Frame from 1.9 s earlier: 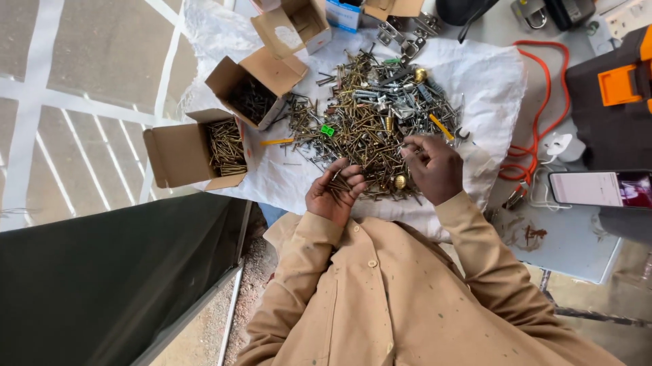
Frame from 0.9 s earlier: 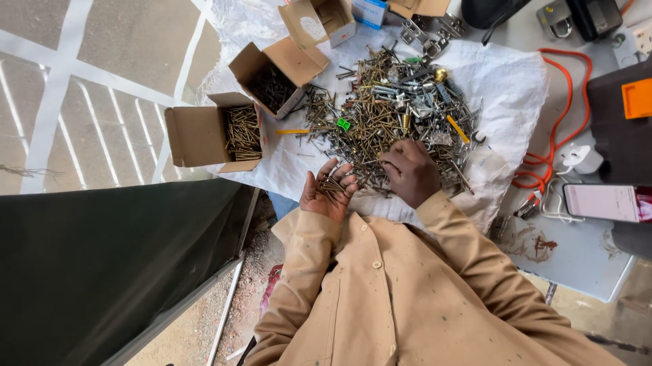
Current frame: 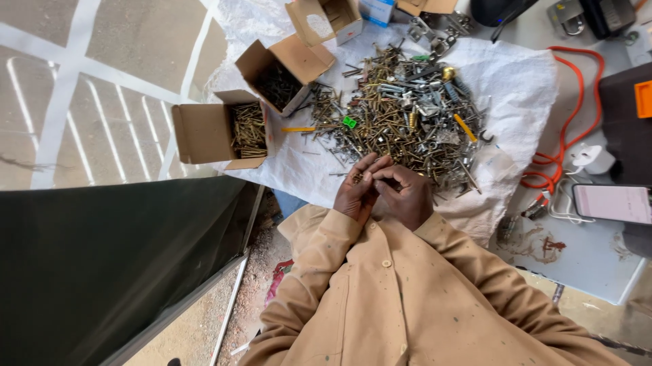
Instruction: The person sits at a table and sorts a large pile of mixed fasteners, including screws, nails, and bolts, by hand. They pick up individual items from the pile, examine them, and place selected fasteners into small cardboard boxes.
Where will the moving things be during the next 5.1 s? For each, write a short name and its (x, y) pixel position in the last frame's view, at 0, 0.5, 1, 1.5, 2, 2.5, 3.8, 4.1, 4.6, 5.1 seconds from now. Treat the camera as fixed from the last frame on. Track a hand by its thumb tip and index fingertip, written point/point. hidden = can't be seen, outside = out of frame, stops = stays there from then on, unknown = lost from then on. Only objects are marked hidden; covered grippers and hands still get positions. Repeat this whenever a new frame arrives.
bunch of brass screws: (359, 179) (365, 177) (376, 161) (399, 150) (403, 154) hidden hidden hidden hidden hidden
left hand: (369, 176)/(373, 155) (363, 165)/(372, 151) (366, 157)/(378, 141) (401, 157)/(391, 127) (409, 158)/(415, 144) (332, 138)/(341, 141) (389, 165)/(378, 144) (382, 164)/(376, 155) (393, 171)/(384, 155) (395, 162)/(385, 149)
right hand: (375, 180)/(373, 172) (362, 184)/(370, 174) (373, 171)/(377, 170) (399, 161)/(394, 163) (403, 160)/(395, 172) (390, 167)/(384, 164) (396, 135)/(400, 121) (400, 130)/(407, 122) (423, 135)/(428, 130) (433, 143)/(436, 142)

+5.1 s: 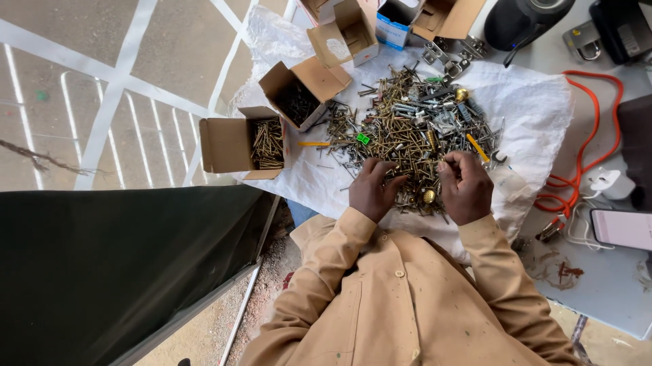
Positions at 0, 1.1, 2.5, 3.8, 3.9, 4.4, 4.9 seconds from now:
small bunch of brass screws: hidden (395, 191) (399, 179) (375, 179) (376, 178) (393, 184) (379, 182)
left hand: (406, 179)/(396, 166) (403, 192)/(398, 185) (402, 184)/(401, 178) (378, 175)/(378, 176) (379, 175)/(379, 175) (395, 189)/(391, 182) (380, 178)/(381, 178)
right hand: (443, 161)/(447, 160) (402, 186)/(406, 179) (406, 185)/(406, 175) (422, 198)/(426, 191) (422, 194)/(429, 193) (399, 192)/(399, 192) (409, 195)/(411, 190)

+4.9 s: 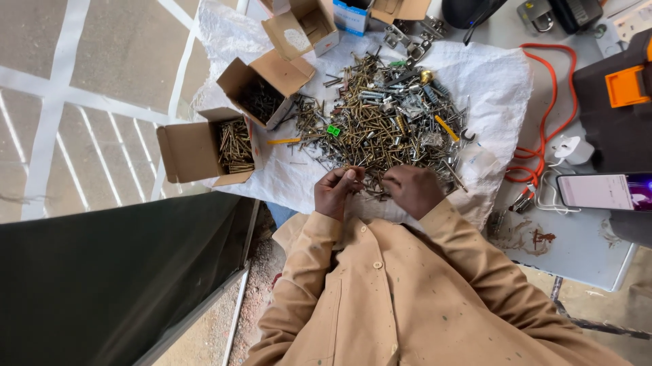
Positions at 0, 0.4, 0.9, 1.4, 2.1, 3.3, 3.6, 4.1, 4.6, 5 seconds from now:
small green plastic piece: (333, 130) (333, 130) (333, 130) (333, 130) (333, 130) (357, 143) (378, 145) stops
small bunch of brass screws: (352, 175) (333, 164) (356, 175) (365, 174) (354, 174) (326, 167) (327, 168) (347, 171) (351, 171) (366, 164)
left hand: (353, 171)/(354, 170) (333, 169)/(335, 160) (356, 178)/(357, 166) (361, 177)/(361, 169) (352, 173)/(354, 167) (326, 171)/(329, 165) (328, 171)/(331, 165) (347, 173)/(348, 165) (352, 172)/(354, 167) (368, 162)/(368, 158)
right hand: (383, 184)/(385, 179) (374, 181)/(379, 178) (378, 170)/(378, 160) (372, 175)/(378, 171) (358, 182)/(358, 178) (344, 143)/(345, 140) (388, 136)/(387, 134) (355, 177)/(353, 174) (358, 181)/(359, 177) (362, 164)/(353, 171)

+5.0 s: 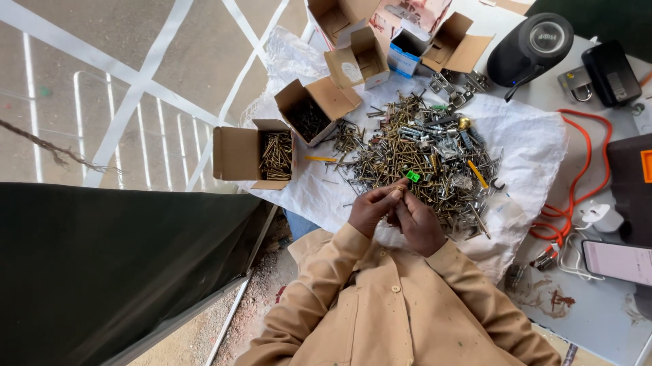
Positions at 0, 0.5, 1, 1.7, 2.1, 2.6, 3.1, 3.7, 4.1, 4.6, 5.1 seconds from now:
small cardboard box with round white sticker: (359, 61) (361, 56) (397, 87) stops
large open cardboard box with red-marked white side: (339, 18) (339, 18) (339, 18) (340, 35) (333, 23) (348, 53) (350, 51) (355, 56) stops
small bunch of brass screws: (400, 192) (428, 189) (428, 187) (427, 192) (421, 188) (417, 187) (349, 66) hidden hidden hidden hidden
left hand: (404, 191)/(403, 188) (345, 68)/(324, 55) (360, 91)/(348, 77) (343, 58)/(337, 63) (339, 59)/(335, 62) (350, 82)/(344, 90) (360, 103)/(353, 103) (355, 107)/(353, 94) (417, 206)/(421, 201) (424, 205)/(420, 199) (429, 195)/(429, 197)
right hand: (397, 192)/(387, 197) (428, 194)/(416, 201) (429, 192)/(418, 199) (429, 196)/(418, 203) (422, 192)/(411, 198) (415, 192)/(406, 198) (350, 69)/(356, 78) (433, 99)/(436, 89) (466, 199)/(469, 190) (452, 192)/(457, 194) (429, 205)/(430, 201)

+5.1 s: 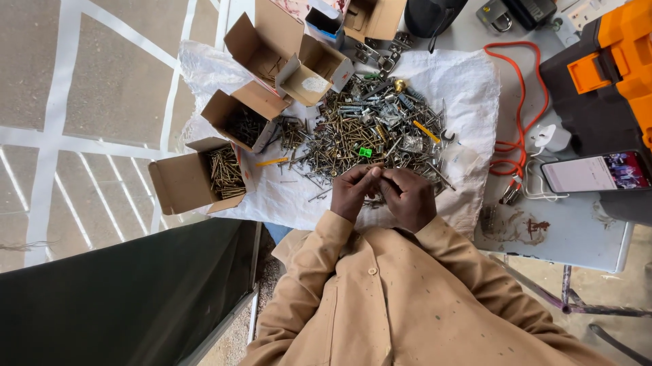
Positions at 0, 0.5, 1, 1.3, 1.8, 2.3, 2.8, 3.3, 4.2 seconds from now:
handful of brass screws: (373, 170) (352, 175) (360, 182) (357, 187) (358, 185) (358, 182) (351, 181) (346, 180) (358, 183)
left hand: (380, 168)/(381, 169) (353, 175)/(356, 162) (361, 183)/(365, 172) (358, 184)/(365, 175) (358, 182)/(366, 175) (359, 181)/(364, 172) (351, 180)/(356, 170) (345, 178)/(350, 173) (360, 181)/(361, 173)
right hand: (380, 178)/(380, 174) (397, 168)/(399, 162) (379, 169)/(378, 166) (361, 185)/(359, 175) (387, 155)/(389, 150) (392, 158)/(389, 157) (362, 181)/(362, 177) (400, 166)/(401, 162) (367, 182)/(364, 179)

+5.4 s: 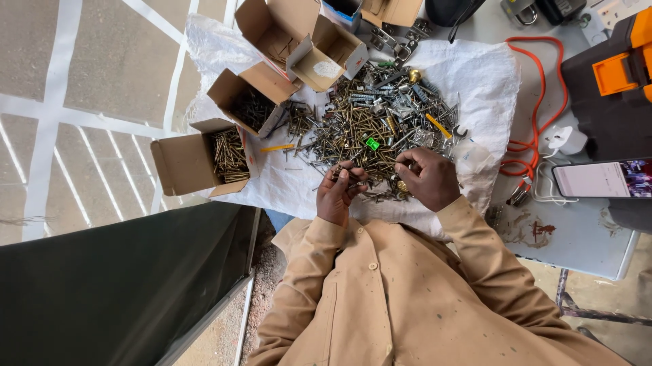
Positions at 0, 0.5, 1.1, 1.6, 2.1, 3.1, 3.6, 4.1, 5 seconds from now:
handful of brass screws: (348, 174) (358, 176) (343, 178) (342, 182) (348, 182) (324, 197) (323, 194) (339, 188) (303, 210)
left hand: (344, 171)/(349, 162) (364, 178)/(368, 168) (338, 174)/(350, 167) (333, 176)/(350, 170) (332, 168)/(350, 169) (310, 178)/(318, 191) (310, 177)/(323, 184) (326, 175)/(344, 167) (284, 192)/(294, 211)
right hand: (399, 164)/(398, 160) (367, 173)/(362, 170) (392, 166)/(391, 159) (401, 160)/(404, 157) (395, 159)/(391, 163) (369, 178)/(369, 170) (373, 166)/(374, 164) (351, 179)/(349, 173) (355, 183)/(358, 177)

